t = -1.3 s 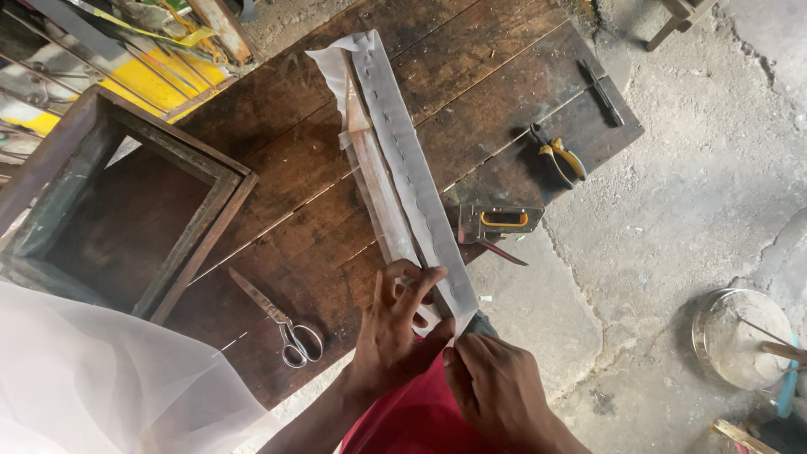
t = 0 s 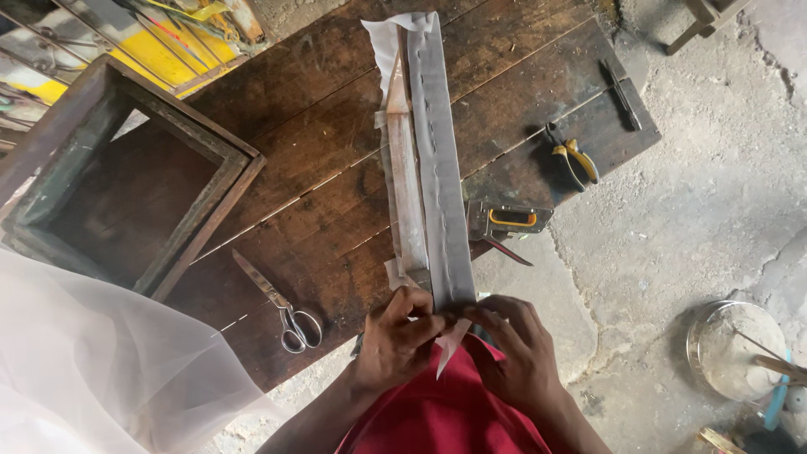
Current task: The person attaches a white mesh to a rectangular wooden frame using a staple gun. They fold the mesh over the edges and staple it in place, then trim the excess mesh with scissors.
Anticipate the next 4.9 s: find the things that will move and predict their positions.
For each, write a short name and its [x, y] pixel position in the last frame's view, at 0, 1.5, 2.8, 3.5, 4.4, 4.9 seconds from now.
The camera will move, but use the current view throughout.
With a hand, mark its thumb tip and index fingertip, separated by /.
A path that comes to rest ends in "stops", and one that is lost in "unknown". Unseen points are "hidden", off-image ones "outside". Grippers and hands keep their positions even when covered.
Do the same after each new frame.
wooden frame covered with white mesh: [427, 164] [422, 154] [403, 163] [406, 163] [409, 158] [408, 153]
left hand: [448, 325]/[447, 320] [446, 308]/[436, 309] [420, 310]/[406, 318] [419, 306]/[409, 306] [437, 306]/[415, 315] [437, 321]/[429, 306]
right hand: [471, 338]/[474, 310] [450, 319]/[450, 311] [455, 347]/[438, 274] [436, 329]/[447, 273] [439, 312]/[441, 278] [438, 318]/[443, 262]

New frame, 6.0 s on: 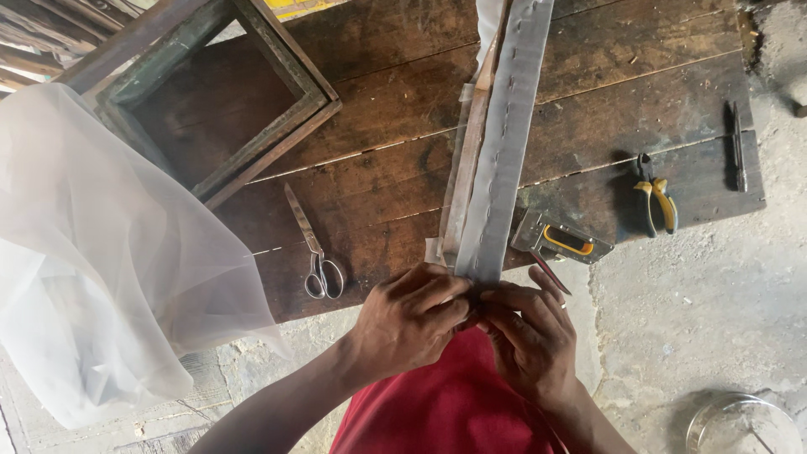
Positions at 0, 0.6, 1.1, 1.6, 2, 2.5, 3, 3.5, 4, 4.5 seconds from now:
left hand: [465, 313]/[458, 309] [470, 306]/[457, 303] [464, 309]/[461, 303] [480, 310]/[434, 313] [479, 312]/[441, 310] [469, 309]/[441, 317] [465, 295]/[436, 331] [483, 319]/[455, 325] [481, 303]/[452, 315] [479, 304]/[462, 323]
right hand: [475, 316]/[479, 307] [507, 309]/[517, 263] [506, 305]/[500, 274] [487, 302]/[493, 270] [490, 303]/[494, 273] [504, 305]/[501, 272] [504, 304]/[504, 265] [492, 302]/[497, 263] [495, 300]/[498, 262] [505, 302]/[505, 265]

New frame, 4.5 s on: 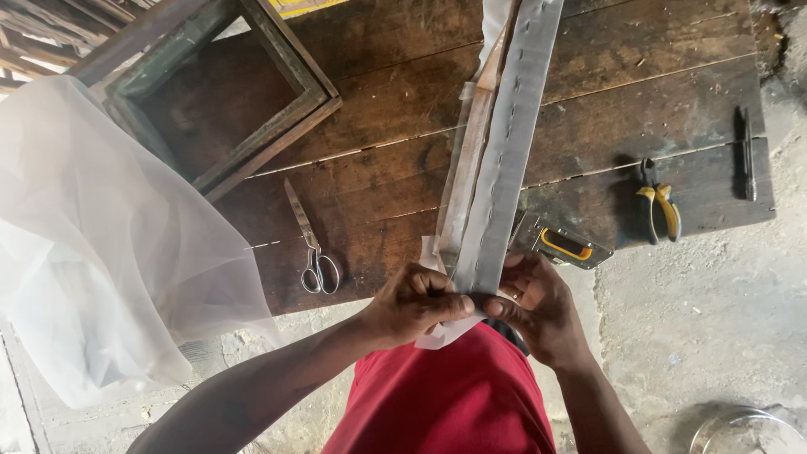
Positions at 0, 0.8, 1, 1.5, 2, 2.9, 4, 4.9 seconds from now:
wooden frame covered with white mesh: [501, 145] [504, 154] [498, 155] [498, 157] [510, 159] [504, 168] [503, 157] [503, 147]
metal staple gun with yellow trim: [560, 245] [560, 245] [560, 245] [563, 242] [573, 357] [539, 349] [564, 249] [555, 252]
left hand: [469, 304]/[451, 323] [468, 306]/[446, 328] [464, 307]/[444, 326] [467, 307]/[442, 325] [484, 317]/[474, 333] [491, 319]/[478, 341] [475, 302]/[462, 322] [497, 361]/[475, 274]
right hand: [494, 304]/[497, 266] [495, 307]/[509, 274] [523, 290]/[532, 250] [529, 255]/[541, 223] [594, 368]/[602, 365] [559, 361]/[572, 353] [517, 252]/[548, 225] [484, 319]/[490, 299]

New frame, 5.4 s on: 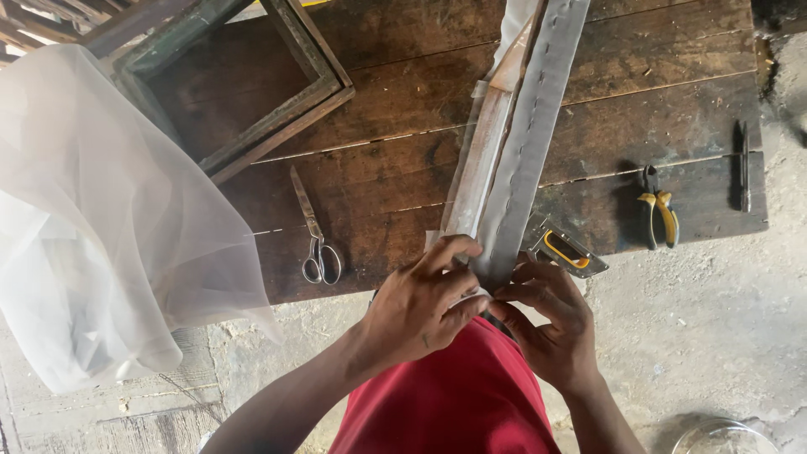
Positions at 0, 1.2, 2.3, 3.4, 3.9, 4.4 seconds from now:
metal staple gun with yellow trim: [561, 250] [561, 250] [561, 250] [566, 246] [638, 306] [580, 341]
left hand: [487, 306]/[472, 294] [496, 306]/[479, 284] [488, 272]/[467, 274] [488, 266]/[466, 263] [500, 267]/[483, 265] [497, 271]/[483, 263]
right hand: [491, 307]/[498, 289] [491, 307]/[509, 281] [501, 307]/[512, 283] [528, 268]/[553, 233] [602, 329]/[619, 301] [574, 362]/[600, 357]

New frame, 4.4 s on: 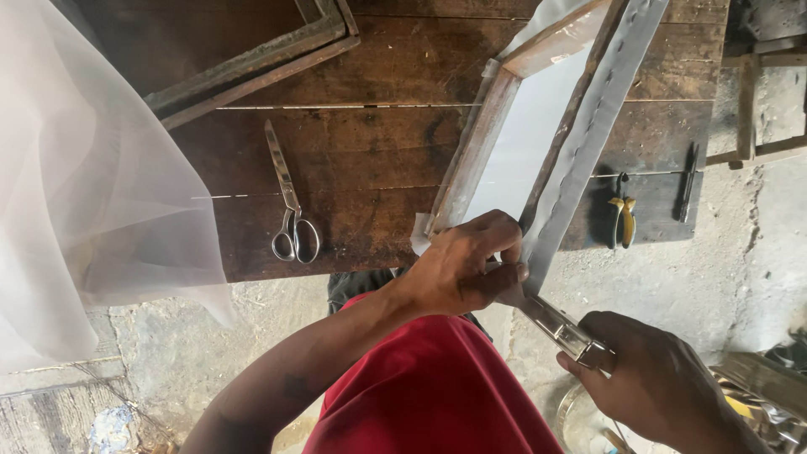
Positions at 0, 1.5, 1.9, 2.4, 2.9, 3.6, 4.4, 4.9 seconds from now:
wooden frame covered with white mesh: [550, 145] [546, 133] [502, 114] [419, 107] [453, 133] [562, 82] [525, 126] [612, 96]
metal staple gun with yellow trim: [567, 335] [579, 330] [550, 281] [541, 222] [554, 240] stops
left hand: [521, 271]/[508, 262] [512, 261]/[503, 251] [453, 214]/[438, 151] [369, 141]/[328, 112] [345, 182]/[339, 135] [401, 214]/[353, 89] [373, 211]/[326, 114] [380, 225]/[355, 66]
right hand: [567, 357]/[588, 352] [595, 372]/[606, 340] [538, 283]/[545, 276] [502, 238]/[523, 205] [551, 194]/[521, 178] [557, 211]/[623, 160] [551, 226]/[609, 168] [652, 255]/[658, 202]

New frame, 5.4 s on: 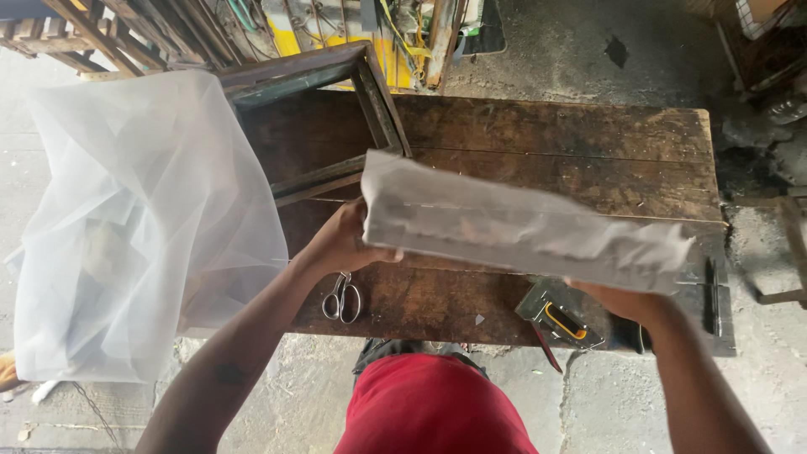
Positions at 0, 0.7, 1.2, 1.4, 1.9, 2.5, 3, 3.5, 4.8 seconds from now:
wooden frame covered with white mesh: [517, 233] [511, 251] [503, 248] [514, 250] [509, 222] [520, 232] [509, 239] [507, 234] [510, 213]
metal scissors: [343, 282] [343, 282] [343, 282] [343, 282] [343, 282] [343, 282] [350, 261] [367, 275] [487, 412]
left hand: [400, 259]/[400, 217] [392, 268]/[396, 233] [402, 304]/[406, 262] [430, 346]/[428, 305] [495, 347]/[490, 320] [490, 363]/[480, 333] [474, 346]/[482, 329] [467, 356]/[461, 333] [459, 314]/[476, 279]
right hand: [565, 283]/[565, 250] [565, 303]/[581, 285] [566, 258]/[572, 254] [553, 213]/[558, 203] [522, 180]/[532, 149] [409, 357]/[412, 347] [319, 315]/[331, 281] [337, 307]/[361, 270] outside/[446, 416]

